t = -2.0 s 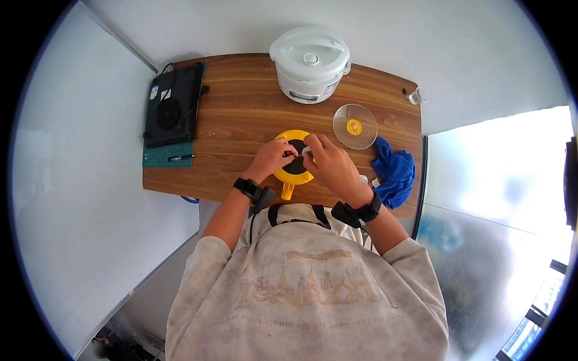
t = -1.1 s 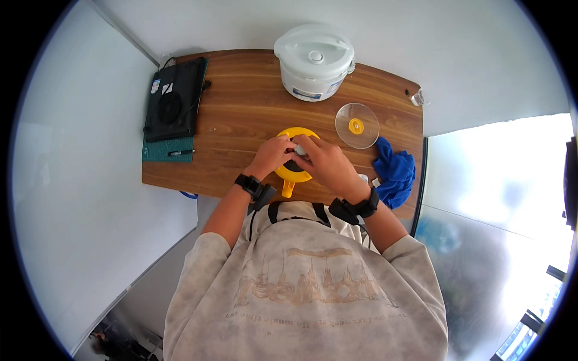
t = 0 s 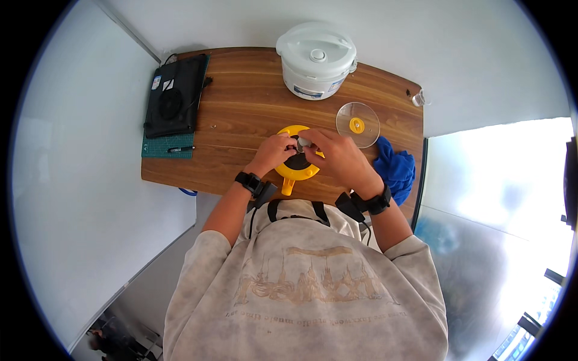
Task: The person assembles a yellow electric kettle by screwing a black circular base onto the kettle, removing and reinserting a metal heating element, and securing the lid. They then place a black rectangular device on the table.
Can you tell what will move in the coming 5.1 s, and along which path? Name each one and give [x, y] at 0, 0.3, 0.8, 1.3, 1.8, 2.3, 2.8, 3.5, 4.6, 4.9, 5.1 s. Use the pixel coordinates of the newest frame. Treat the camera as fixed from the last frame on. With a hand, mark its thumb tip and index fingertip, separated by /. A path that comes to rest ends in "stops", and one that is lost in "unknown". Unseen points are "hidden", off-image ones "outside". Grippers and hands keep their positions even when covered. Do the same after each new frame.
right hand: [307, 153]/[305, 140] [307, 153]/[313, 141] [285, 148]/[307, 145] [297, 147]/[300, 134] [291, 146]/[307, 135] [294, 145]/[307, 135] [288, 148]/[316, 147] [292, 151]/[304, 139] [289, 144]/[311, 138] [297, 152]/[297, 137] [303, 157]/[300, 142]

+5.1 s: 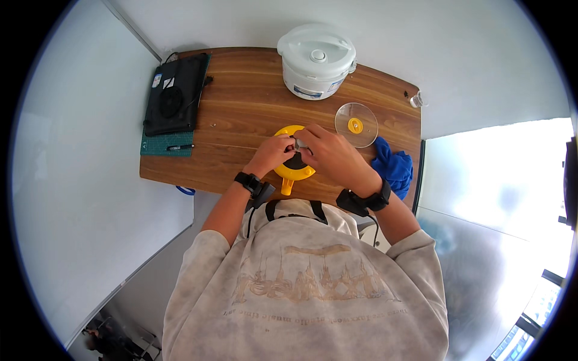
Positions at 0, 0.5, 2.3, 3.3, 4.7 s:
left hand: [292, 154]/[290, 149] [292, 152]/[293, 149] [295, 153]/[293, 150] [290, 152]/[296, 141] [298, 156]/[308, 142]
right hand: [303, 154]/[299, 140] [306, 152]/[304, 139] [290, 145]/[306, 138] [285, 142]/[313, 143] [294, 145]/[310, 140]

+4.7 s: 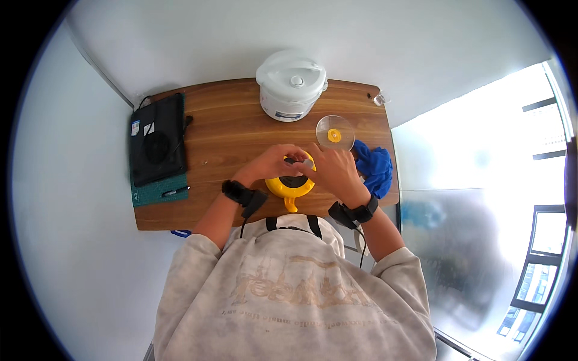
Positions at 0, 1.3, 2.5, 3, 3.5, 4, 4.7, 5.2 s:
right hand: [300, 165]/[311, 158] [303, 169]/[317, 161] [302, 165]/[314, 159] [305, 172]/[314, 161] [304, 173]/[311, 161] [304, 164]/[322, 164] [299, 164]/[321, 165] [309, 173]/[313, 161]

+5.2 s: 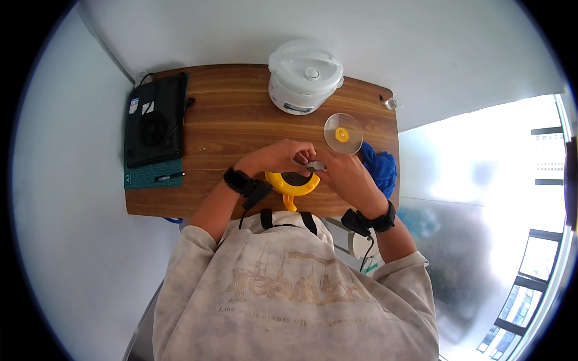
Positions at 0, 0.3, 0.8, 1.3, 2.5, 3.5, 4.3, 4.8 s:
left hand: [306, 175]/[312, 159] [288, 167]/[294, 149] [281, 163]/[285, 145] [282, 164]/[285, 145] [284, 165]/[281, 150] stops
right hand: [315, 173]/[321, 161] [309, 164]/[325, 162] [308, 165]/[312, 157] [310, 166]/[324, 157] [304, 166]/[316, 153] [317, 176]/[311, 161] [305, 167]/[316, 157] [317, 165]/[323, 153]

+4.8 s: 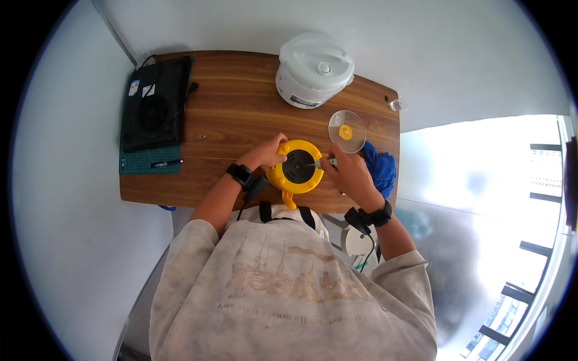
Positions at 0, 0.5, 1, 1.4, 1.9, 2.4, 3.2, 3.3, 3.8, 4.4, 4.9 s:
gray-handled screwdriver: [327, 163] [328, 167] [329, 168] [331, 168] [329, 169] [327, 172] [320, 169] [321, 169] [315, 164] stops
right hand: [322, 162]/[329, 151] [327, 166]/[332, 157] [328, 175]/[334, 161] [329, 175]/[336, 162] [328, 177]/[335, 163] [327, 180]/[332, 164] [318, 175]/[333, 166] [318, 175]/[329, 164] [317, 171]/[315, 158] [320, 171]/[317, 159] [322, 173]/[320, 161]

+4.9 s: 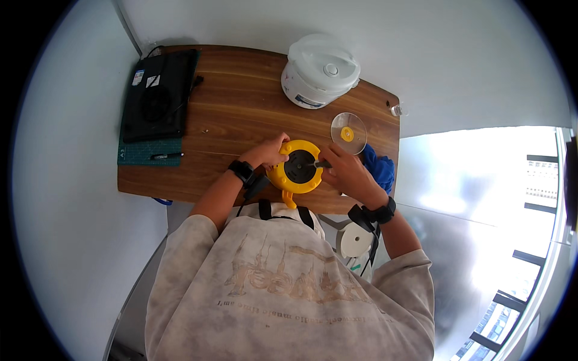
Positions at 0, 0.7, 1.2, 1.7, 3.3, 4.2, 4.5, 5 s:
gray-handled screwdriver: [322, 164] [314, 166] [320, 165] [320, 166] [307, 162] [322, 147] [326, 148] [334, 160]
left hand: [288, 159]/[286, 142] [287, 159]/[287, 143] [287, 159]/[287, 143] [287, 160]/[286, 144] [279, 159]/[274, 143] stops
right hand: [325, 172]/[323, 160] [317, 176]/[314, 161] [316, 167]/[324, 155] [314, 170]/[324, 158] [307, 172]/[307, 157] [321, 154]/[321, 141] [326, 153]/[326, 141] [334, 166]/[335, 155]

